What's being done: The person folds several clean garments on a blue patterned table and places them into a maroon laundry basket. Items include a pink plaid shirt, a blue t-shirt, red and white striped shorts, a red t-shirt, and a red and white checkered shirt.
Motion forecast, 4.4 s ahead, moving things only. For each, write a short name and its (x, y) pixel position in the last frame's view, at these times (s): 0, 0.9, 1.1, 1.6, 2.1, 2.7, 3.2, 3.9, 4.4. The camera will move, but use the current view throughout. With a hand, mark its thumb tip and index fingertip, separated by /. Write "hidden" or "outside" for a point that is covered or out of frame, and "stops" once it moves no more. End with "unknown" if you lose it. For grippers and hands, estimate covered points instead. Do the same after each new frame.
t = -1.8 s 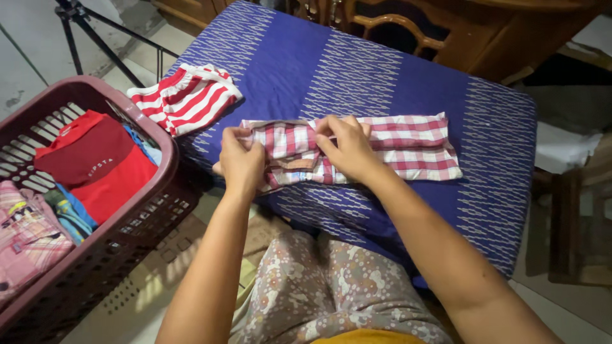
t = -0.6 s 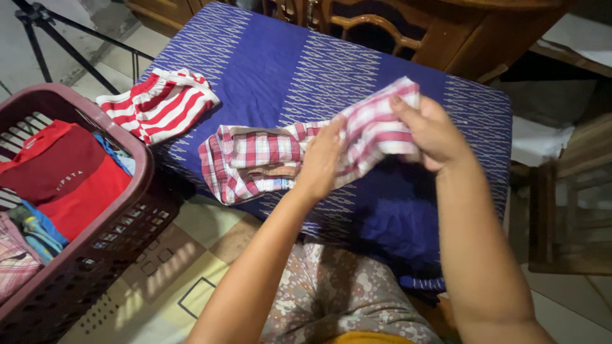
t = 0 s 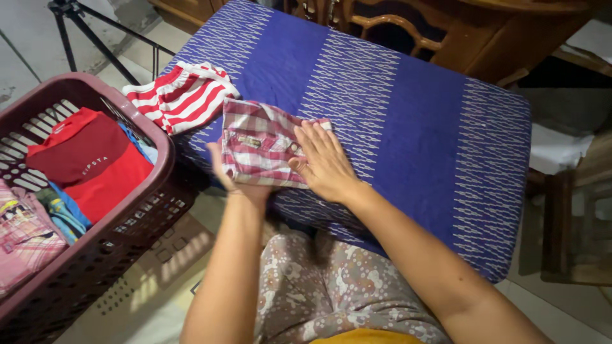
red and white checkered shirt: (271, 145) (278, 158) (279, 155) (279, 154) (273, 157) (275, 158) stops
left hand: (212, 143)/(248, 117) (281, 116)/(279, 124) (284, 115)/(281, 121) (257, 120)/(236, 118) (245, 152)/(233, 153) (262, 165)/(253, 159) (235, 141)/(234, 151) (231, 135)/(232, 141) (288, 151)/(280, 147)
right hand: (292, 159)/(299, 125) (289, 170)/(300, 134) (289, 170)/(299, 131) (289, 171)/(297, 132) (288, 173)/(299, 132) (294, 174)/(288, 143) (291, 175)/(296, 143) (291, 176)/(297, 143) (300, 172)/(299, 140)

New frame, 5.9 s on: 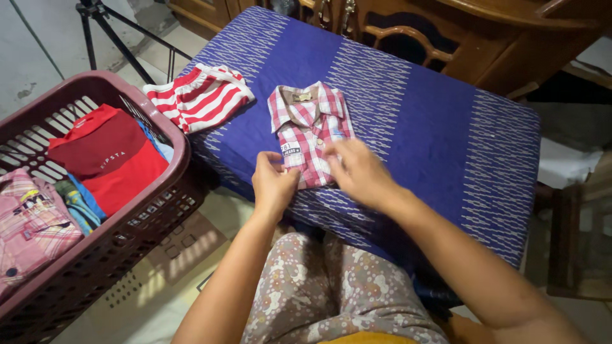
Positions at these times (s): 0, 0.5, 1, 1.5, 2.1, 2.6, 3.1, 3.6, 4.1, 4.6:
red and white checkered shirt: (311, 137) (314, 137) (319, 136) (322, 146) (285, 163) (176, 195) (52, 123) (94, 154) (93, 160) (93, 160)
left hand: (295, 168)/(278, 157) (279, 133)/(272, 131) (289, 136)/(275, 133) (306, 163)/(299, 167) (249, 170)/(264, 160) (125, 199)/(143, 181) (39, 153)/(42, 148) (82, 173)/(39, 171) (61, 215)/(21, 202) outside
right hand: (332, 163)/(330, 154) (339, 123)/(342, 128) (345, 124)/(358, 128) (349, 147)/(351, 158) (304, 159)/(288, 139) (186, 187)/(172, 156) (101, 131)/(93, 109) (121, 145)/(123, 126) (82, 166)/(74, 155) outside

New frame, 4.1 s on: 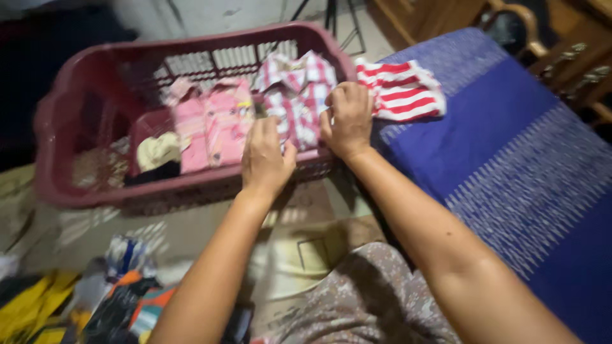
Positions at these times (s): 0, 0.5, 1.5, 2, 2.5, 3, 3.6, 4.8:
black printed garment: hidden outside outside (333, 275) (325, 293) outside outside outside
bunch of orange, yellow and blue clothes: hidden (178, 324) (304, 316) outside outside stops
light gray garment: hidden outside outside (325, 317) (322, 292) (401, 338) outside (511, 238)
left hand: (286, 142)/(273, 118) (181, 268)/(165, 259) (302, 260)/(302, 239) (346, 200)/(342, 178) (322, 232)/(317, 215) (417, 229)/(408, 203) (551, 242)/(537, 230) (564, 259)/outside
right hand: (322, 113)/(327, 103) (204, 268)/(196, 261) (339, 206)/(326, 206) (355, 240)/(370, 197) (335, 248)/(336, 210) (488, 226)/(498, 208) outside (597, 283)/(575, 234)

